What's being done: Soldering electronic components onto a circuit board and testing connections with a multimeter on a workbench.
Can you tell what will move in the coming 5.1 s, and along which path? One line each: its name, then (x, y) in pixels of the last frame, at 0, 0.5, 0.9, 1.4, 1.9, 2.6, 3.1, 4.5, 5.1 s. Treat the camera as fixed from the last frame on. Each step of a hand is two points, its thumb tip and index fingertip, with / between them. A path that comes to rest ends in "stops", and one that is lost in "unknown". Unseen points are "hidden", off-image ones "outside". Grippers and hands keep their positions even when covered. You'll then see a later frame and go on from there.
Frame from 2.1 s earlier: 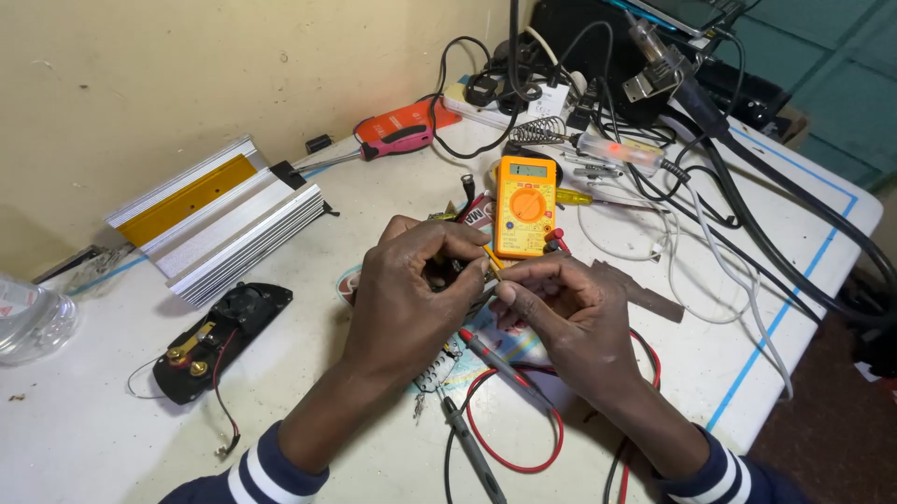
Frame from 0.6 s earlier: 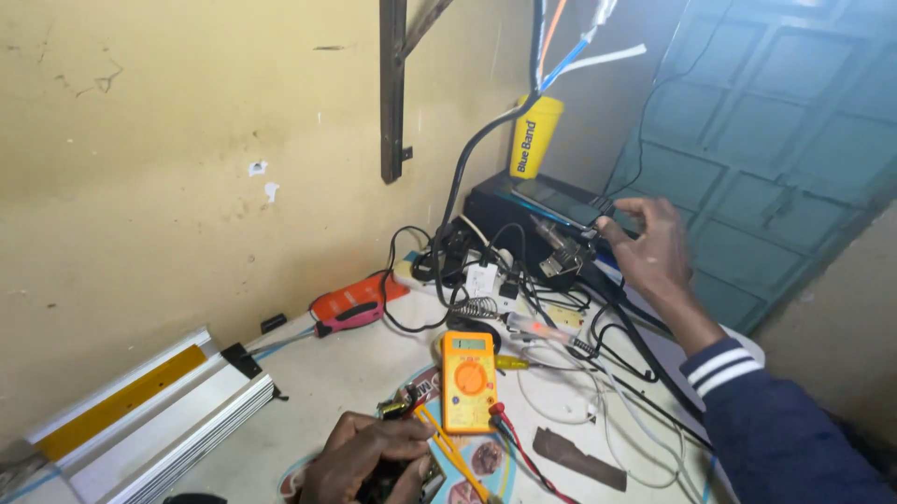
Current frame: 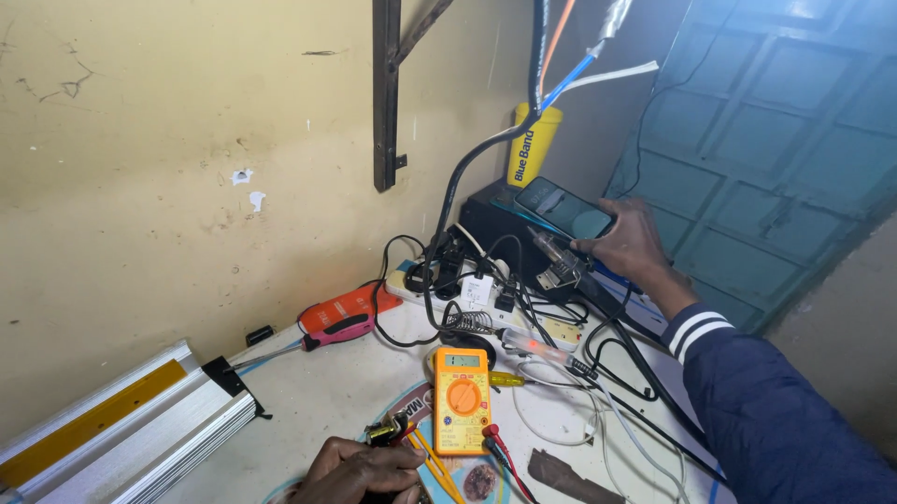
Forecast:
smartphone: (563, 210) (566, 208) (566, 210) (576, 200) (583, 196) (557, 221) (546, 249) stops
green circuit board with attached end plate: (385, 490) (389, 498) (393, 500) (386, 498) outside outside outside outside outside
left hand: (413, 471)/(422, 459) (413, 503)/(410, 470) (402, 503)/(405, 462) (408, 481)/(422, 464) outside/(422, 473) (406, 501)/(408, 498) outside outside/(414, 496) outside/(415, 497)
right hand: (573, 245)/(601, 202) (576, 248)/(600, 198) (576, 250)/(600, 200) (584, 249)/(614, 192) (588, 245)/(621, 191) (558, 244)/(590, 227) (587, 356)/(591, 356) outside/(423, 498) outside/(423, 497)

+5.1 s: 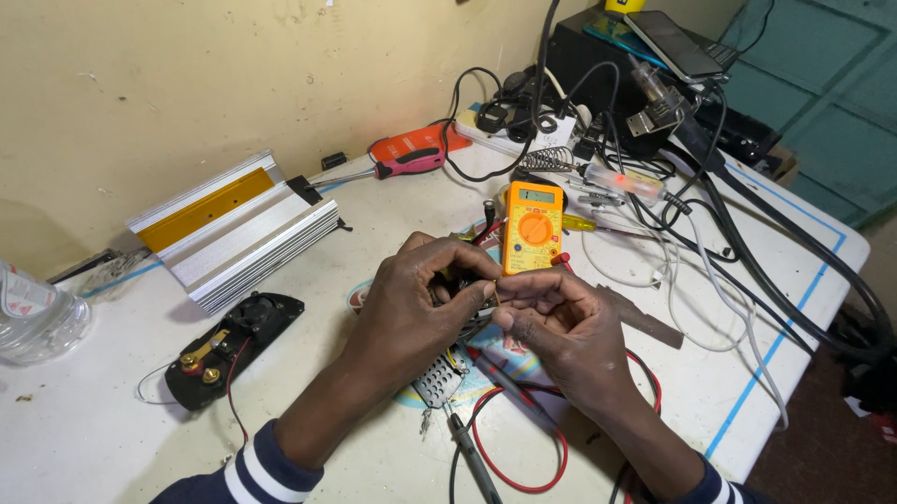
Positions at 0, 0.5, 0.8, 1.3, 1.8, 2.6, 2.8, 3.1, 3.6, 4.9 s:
green circuit board with attached end plate: (462, 295) (462, 295) (462, 295) (475, 301) (475, 291) (472, 295) (471, 300) (469, 303) (449, 303) (454, 264)
soldering iron with translucent handle: (621, 181) (621, 181) (621, 181) (621, 181) (621, 181) (621, 181) (621, 181) (625, 180) (659, 265) (565, 327)
left hand: (488, 287)/(501, 276) (484, 287)/(503, 278) (487, 288)/(501, 280) (477, 298)/(506, 271) (474, 298)/(494, 252) (478, 285)/(495, 257) (480, 285)/(497, 264) (482, 284)/(490, 274) (458, 289)/(472, 272) (435, 277)/(437, 262)
right hand: (499, 323)/(503, 287) (500, 324)/(505, 286) (498, 323)/(502, 287) (509, 311)/(506, 289) (513, 301)/(510, 284) (508, 306)/(502, 291) (602, 238)/(592, 238) (656, 183)/(633, 174) (686, 263)/(664, 272) (588, 320)/(565, 314)

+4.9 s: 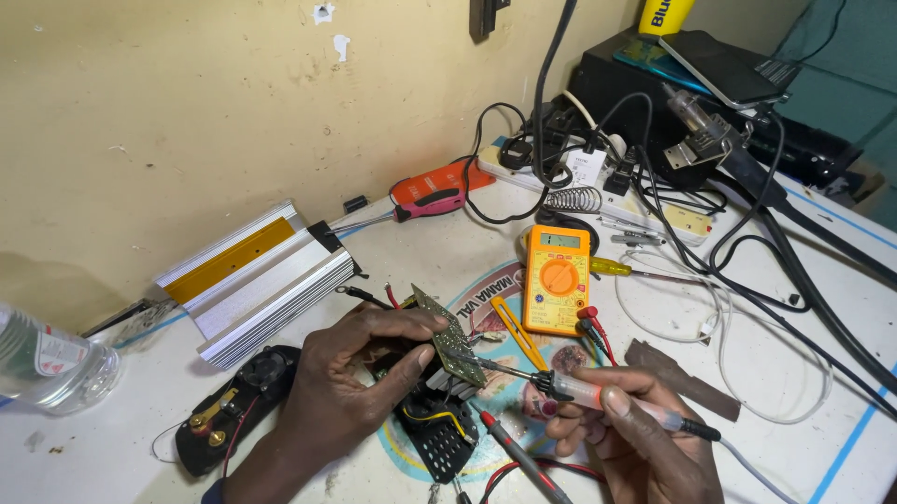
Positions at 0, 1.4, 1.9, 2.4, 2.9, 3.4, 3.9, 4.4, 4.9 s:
green circuit board with attached end plate: (448, 339) (446, 372) (461, 374) (460, 368) (461, 372) (451, 362) (469, 348) (461, 351) (464, 366)
soldering iron with translucent handle: (589, 395) (591, 397) (600, 398) (607, 397) (606, 406) (621, 395) (608, 409) (600, 411) (600, 413)
left hand: (427, 352)/(429, 337) (436, 367)/(436, 352) (448, 369)/(450, 358) (457, 375)/(457, 355) (459, 376)/(453, 368) (445, 378)/(442, 361) (443, 380)/(442, 377) (447, 379)/(449, 372) (453, 386)/(453, 374)
right hand: (611, 395)/(587, 382) (636, 380)/(600, 374) (647, 387)/(610, 376) (654, 378)/(620, 375) (654, 391)/(618, 380) (666, 380)/(630, 365) (640, 394)/(607, 387) stops

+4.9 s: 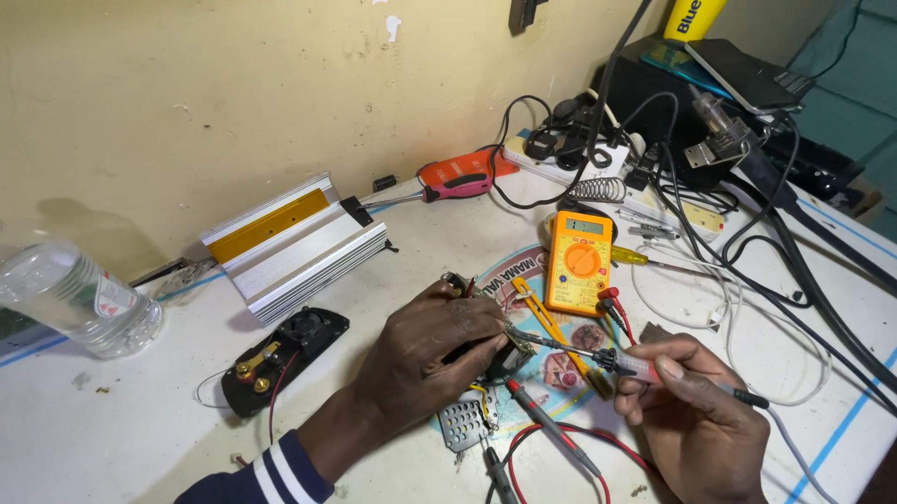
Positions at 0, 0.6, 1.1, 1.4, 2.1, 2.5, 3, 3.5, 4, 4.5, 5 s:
green circuit board with attached end plate: (499, 333) (492, 323) (486, 320) (481, 319) (481, 319) (481, 319) (481, 319) (481, 319) (481, 319) (481, 319) (490, 313)
soldering iron with translucent handle: (641, 368) (687, 344) (824, 363) (830, 415) (808, 400) (758, 363) (666, 320) (595, 299) (584, 284) (577, 295) (618, 289)
thin piece of solder wire: (198, 389) (198, 389) (198, 389) (198, 389) (198, 389) (198, 389) (219, 377) (331, 326) (480, 257) (458, 235) (493, 240)
left hand: (502, 342)/(505, 328) (493, 335)/(502, 314) (428, 361)/(471, 348) (617, 463)/(634, 448) (656, 387)/(655, 366) (591, 405)/(633, 365) (204, 395)/(220, 394) (400, 303)/(417, 311) (496, 290)/(496, 302) (482, 301)/(473, 295) (449, 298)/(450, 290)
right hand: (665, 365)/(637, 357) (693, 340)/(698, 339) (827, 346)/(823, 348) (821, 404)/(825, 392) (772, 395)/(755, 380) (752, 362)/(741, 346) (669, 317)/(677, 306) (564, 321)/(549, 283) (529, 328)/(544, 269) (539, 305)/(528, 277) (620, 268)/(615, 286)

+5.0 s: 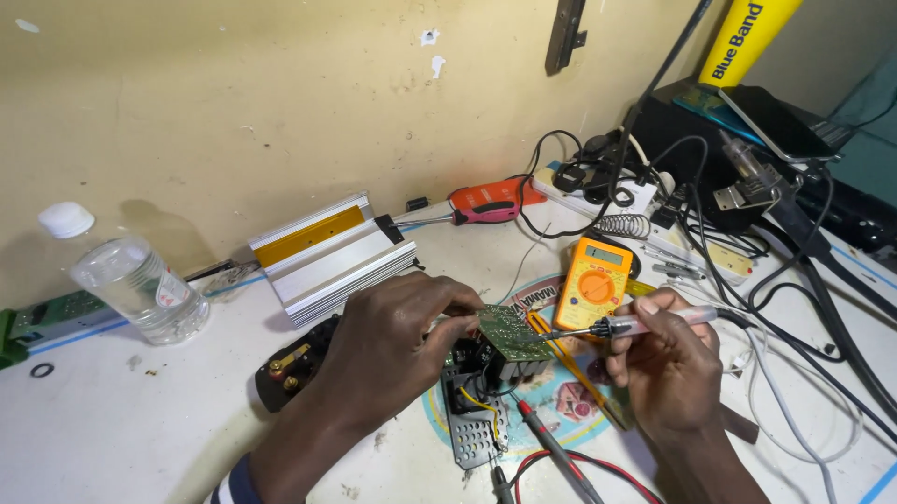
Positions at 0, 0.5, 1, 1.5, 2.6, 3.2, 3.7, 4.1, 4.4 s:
green circuit board with attached end plate: (512, 336) (510, 337) (511, 337) (510, 337) (503, 336) (512, 336) (503, 316) (511, 330) (508, 331)
soldering iron with translucent handle: (638, 323) (625, 326) (623, 326) (623, 327) (626, 325) (632, 326) (640, 298) (584, 321) (582, 321)
thin piece of solder wire: (519, 267) (507, 274) (507, 274) (508, 273) hidden (385, 311) stops
left hand: (474, 318)/(476, 311) (471, 324)/(472, 314) (471, 322)/(471, 317) (472, 326)/(472, 315) (392, 266)/(418, 238) (492, 364)/(494, 341) (481, 321)/(480, 312) (502, 320)/(497, 312) (503, 335)/(507, 303)
right hand: (641, 304)/(635, 321) (630, 302)/(624, 322) (629, 302)/(621, 321) (628, 306)/(623, 320) (627, 305)/(622, 324) (633, 304)/(629, 325) (667, 287)/(630, 279) (528, 350)/(551, 293) (537, 341)/(549, 295)

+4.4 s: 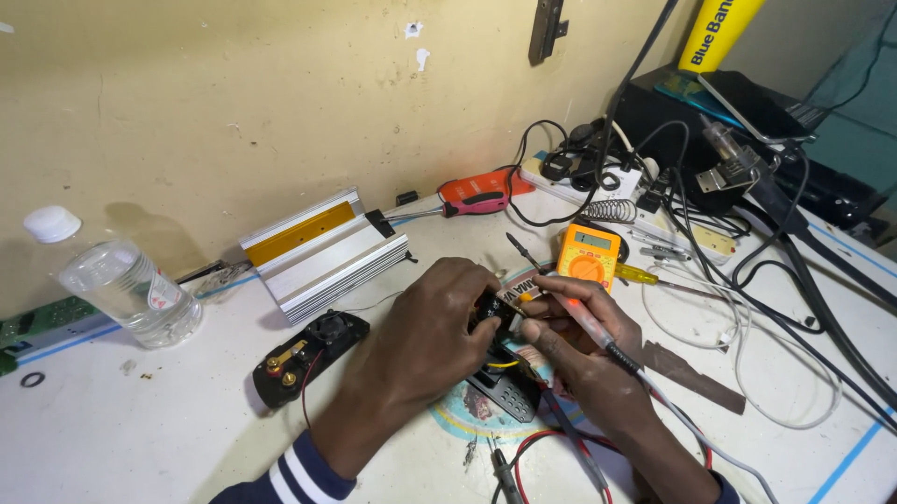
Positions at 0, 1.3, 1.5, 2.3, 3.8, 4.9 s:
green circuit board with attached end plate: (500, 319) (491, 305) (491, 305) (497, 302) (508, 295) (512, 299)
soldering iron with translucent handle: (572, 305) (616, 305) (616, 305) (616, 308) (588, 296) (663, 303)
left hand: (495, 323)/(498, 292) (497, 321)/(495, 308) (498, 319)/(494, 309) (499, 322)/(495, 310) (514, 307)/(504, 245) (512, 338)/(498, 318)
right hand: (528, 327)/(538, 282) (622, 290)/(604, 303) (623, 290)/(603, 302) (622, 292)/(604, 305) (547, 305)/(559, 266) (682, 306)/(657, 296)

